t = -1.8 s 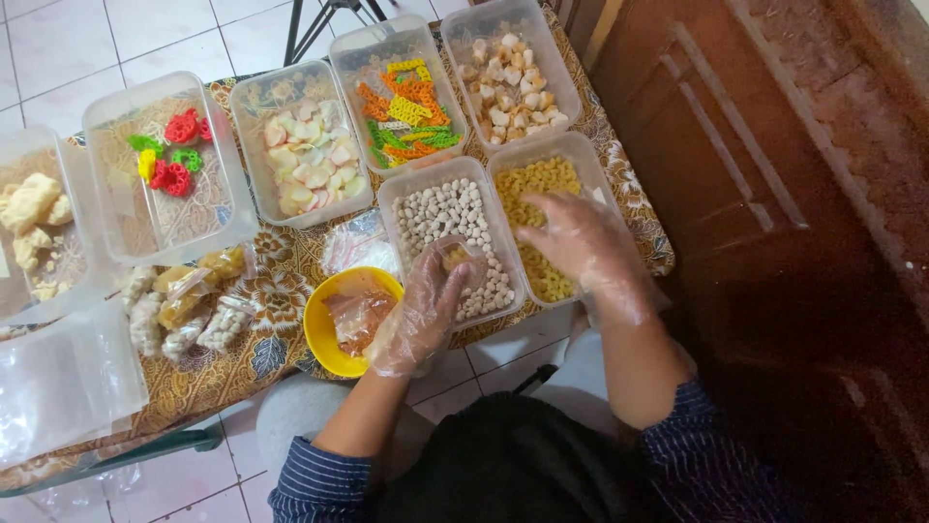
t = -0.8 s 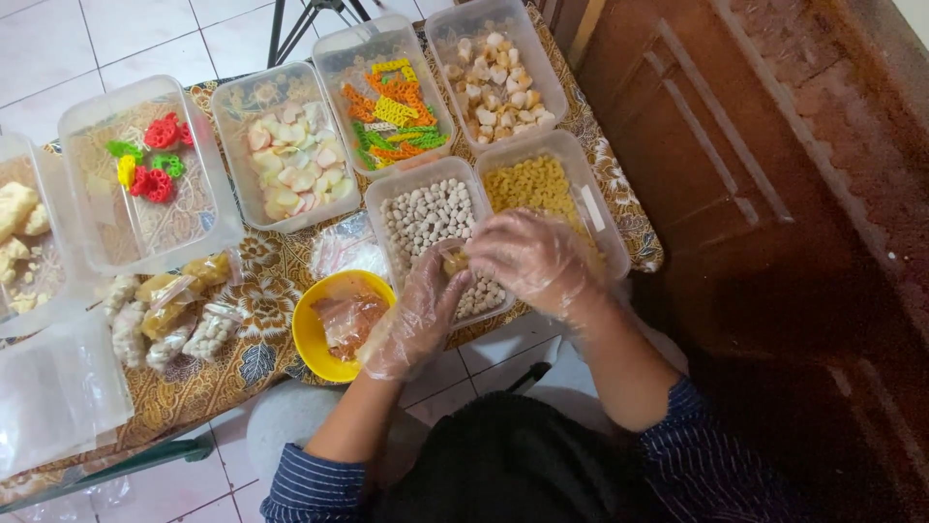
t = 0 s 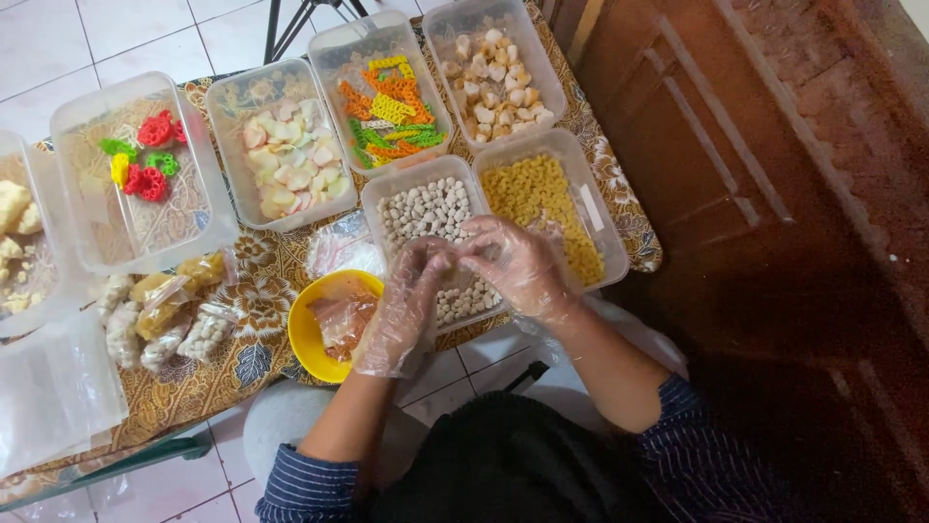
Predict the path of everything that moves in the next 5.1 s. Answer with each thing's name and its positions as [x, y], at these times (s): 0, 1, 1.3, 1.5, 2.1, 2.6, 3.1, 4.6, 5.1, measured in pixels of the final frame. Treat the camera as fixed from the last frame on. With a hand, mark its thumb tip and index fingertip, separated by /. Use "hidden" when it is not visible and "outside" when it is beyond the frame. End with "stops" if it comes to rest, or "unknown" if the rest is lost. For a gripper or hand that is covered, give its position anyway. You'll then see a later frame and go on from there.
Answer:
small clear bag of yellow macaroni: [454, 272] [449, 271] [452, 272] [452, 271] [450, 275] [447, 277] [437, 279] [125, 290] [93, 310]
left hand: [447, 257]/[455, 249] [444, 254]/[450, 262] [449, 252]/[457, 252] [454, 254]/[455, 258] [454, 259]/[455, 264] [442, 263]/[446, 264] [433, 286]/[435, 290] [167, 289]/[140, 288] [311, 241]/[278, 230]
right hand: [468, 263]/[467, 229] [450, 260]/[455, 247] [446, 254]/[456, 238] [454, 254]/[459, 235] [449, 262]/[454, 243] [455, 268]/[456, 238] [452, 288]/[456, 254] [495, 241]/[501, 219] [490, 246]/[490, 232]

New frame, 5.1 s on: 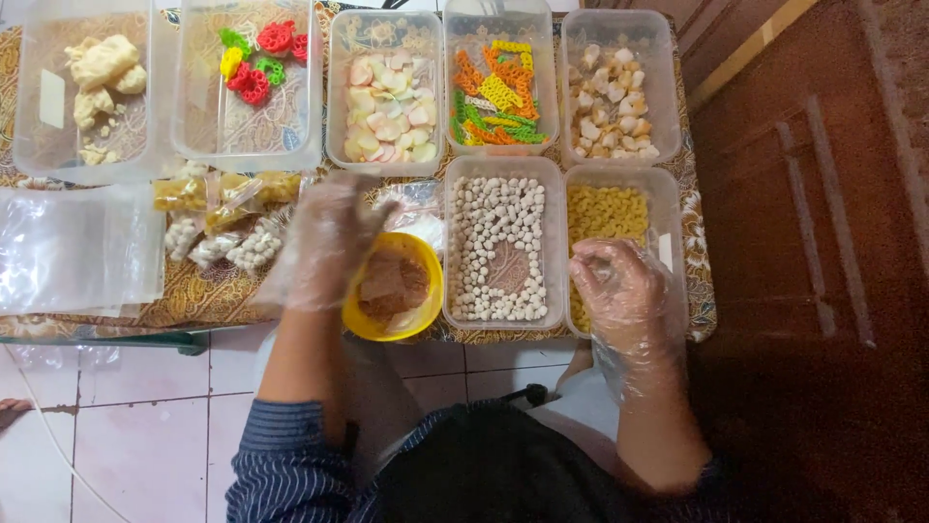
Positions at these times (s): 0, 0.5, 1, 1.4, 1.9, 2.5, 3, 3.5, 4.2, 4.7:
small clear zip bag: hidden hidden [397, 231] [516, 277] [531, 277] [551, 282] [537, 291] stops
left hand: [395, 202]/[369, 181] [414, 218]/[409, 213] [409, 215]/[408, 214] [497, 273]/[510, 269] [538, 302]/[534, 233] [535, 300]/[545, 251] [547, 299]/[545, 249] [562, 308]/[557, 258] [555, 303]/[549, 261] [546, 301]/[547, 265]
right hand: [575, 262]/[581, 249] [566, 268]/[571, 261] [542, 279]/[552, 265] [522, 292]/[530, 284] [537, 281]/[542, 276] [559, 290]/[567, 270] [538, 297]/[545, 294] [601, 280]/[595, 289] [567, 276]/[567, 259] [541, 310]/[528, 249]

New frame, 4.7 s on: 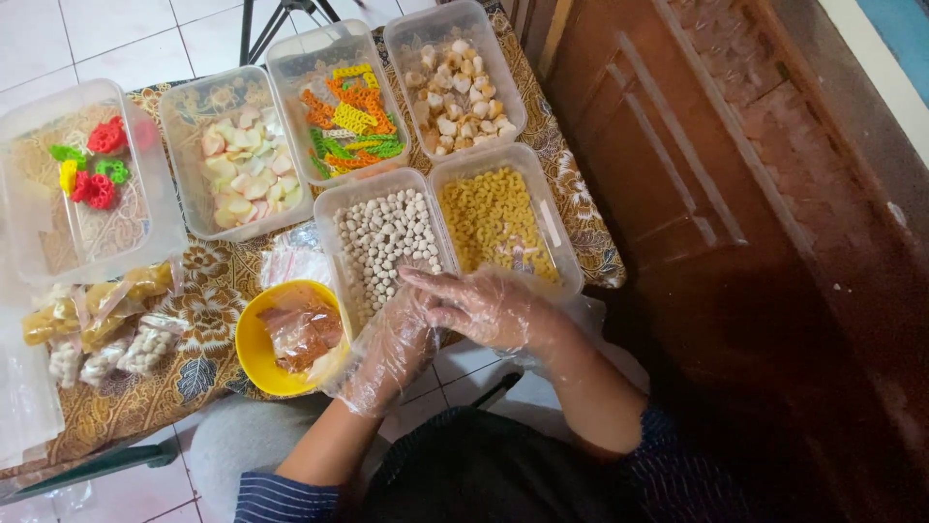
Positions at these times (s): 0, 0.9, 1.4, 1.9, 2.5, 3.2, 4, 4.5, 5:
right hand: [430, 312]/[396, 260] [484, 254]/[482, 247] [468, 256]/[465, 234] [500, 255]/[491, 249] [473, 240]/[473, 231] [488, 254]/[488, 242] [439, 285]/[426, 258] [490, 290]/[493, 271] [499, 269]/[497, 257]

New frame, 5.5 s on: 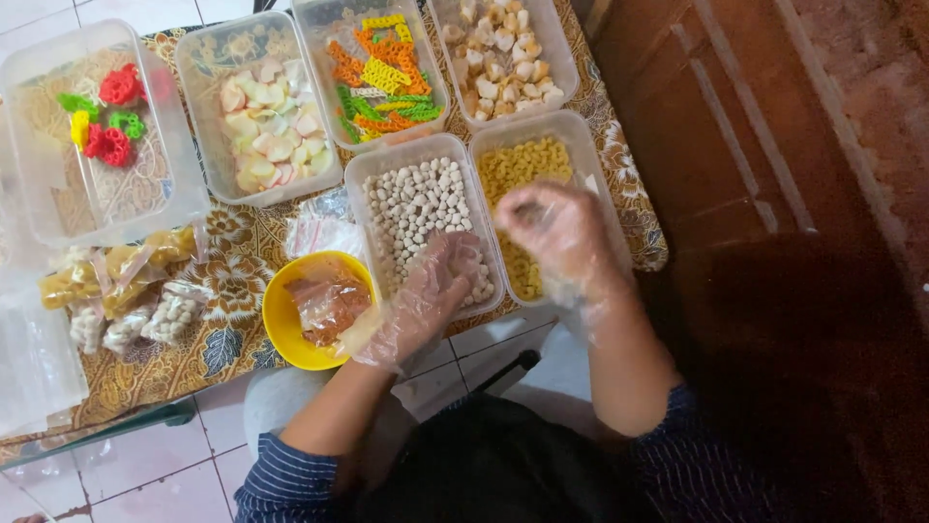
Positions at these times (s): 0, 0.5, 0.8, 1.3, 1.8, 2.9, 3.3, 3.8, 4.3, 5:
left hand: [470, 270]/[475, 238] [474, 274]/[478, 244] [477, 276]/[477, 242] [493, 274]/[485, 241] [491, 274]/[486, 249] [492, 276]/[483, 250] [493, 277]/[482, 251] [485, 268]/[487, 248] [493, 277]/[481, 247] [489, 276]/[489, 255]
right hand: [503, 223]/[503, 211] [519, 247]/[517, 218] [519, 249]/[516, 241] [508, 212]/[505, 194] [531, 253]/[526, 248] [519, 247]/[518, 248] [491, 240]/[485, 225] [523, 257]/[519, 247] [485, 254]/[486, 248] [527, 241]/[517, 234]

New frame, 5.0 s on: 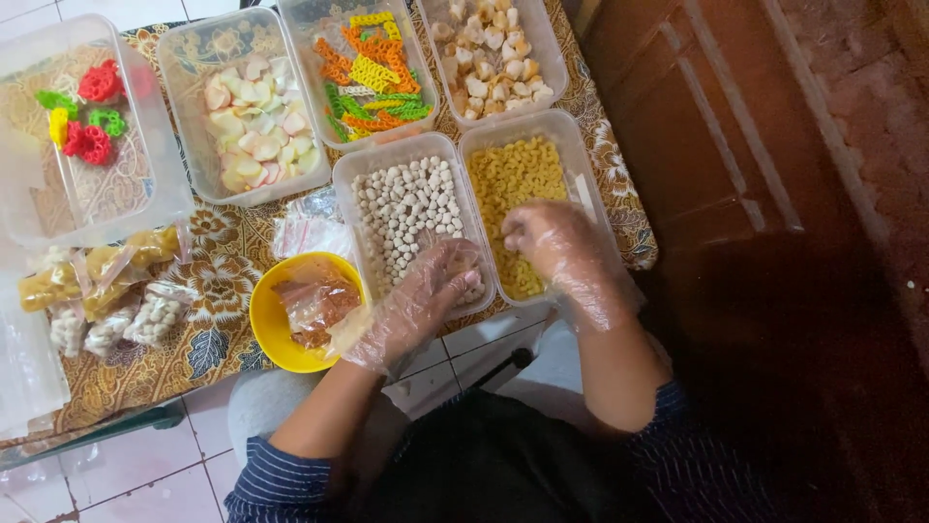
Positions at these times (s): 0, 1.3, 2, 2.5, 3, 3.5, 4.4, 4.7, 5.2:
right hand: [518, 240]/[509, 234] [516, 269]/[516, 254] [491, 240]/[488, 229] [517, 263]/[514, 247] [505, 229]/[505, 217] [522, 241]/[513, 235] [478, 233]/[478, 225] [515, 260]/[505, 244] [462, 264]/[465, 259]

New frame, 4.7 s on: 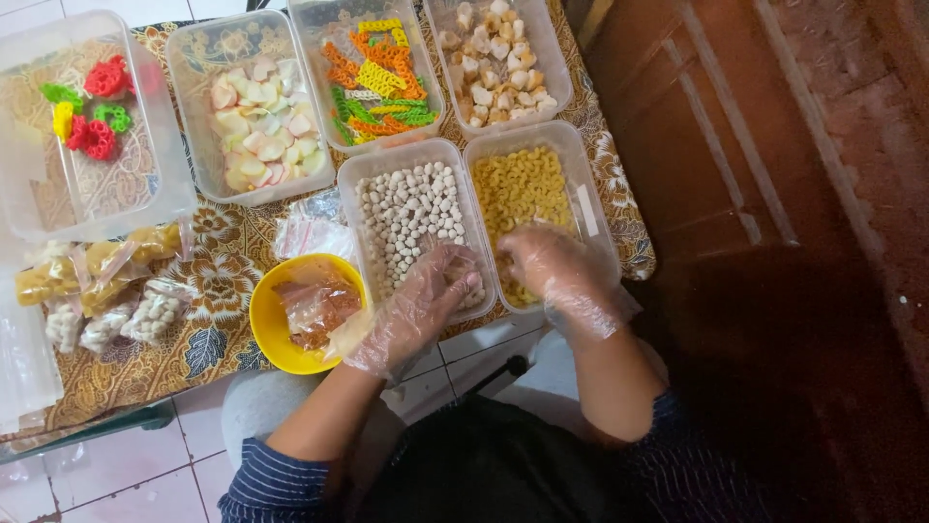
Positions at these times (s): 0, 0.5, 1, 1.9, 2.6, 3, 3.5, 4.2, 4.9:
left hand: [489, 277]/[483, 261] [487, 281]/[478, 269] [471, 272]/[477, 262] [486, 289]/[479, 261] stops
right hand: [517, 267]/[508, 251] [467, 269]/[470, 264] [502, 251]/[503, 227] [488, 248]/[492, 233] [516, 282]/[509, 261] [520, 248]/[512, 242] [481, 255]/[475, 223] [515, 274]/[518, 265] [470, 268]/[472, 248]

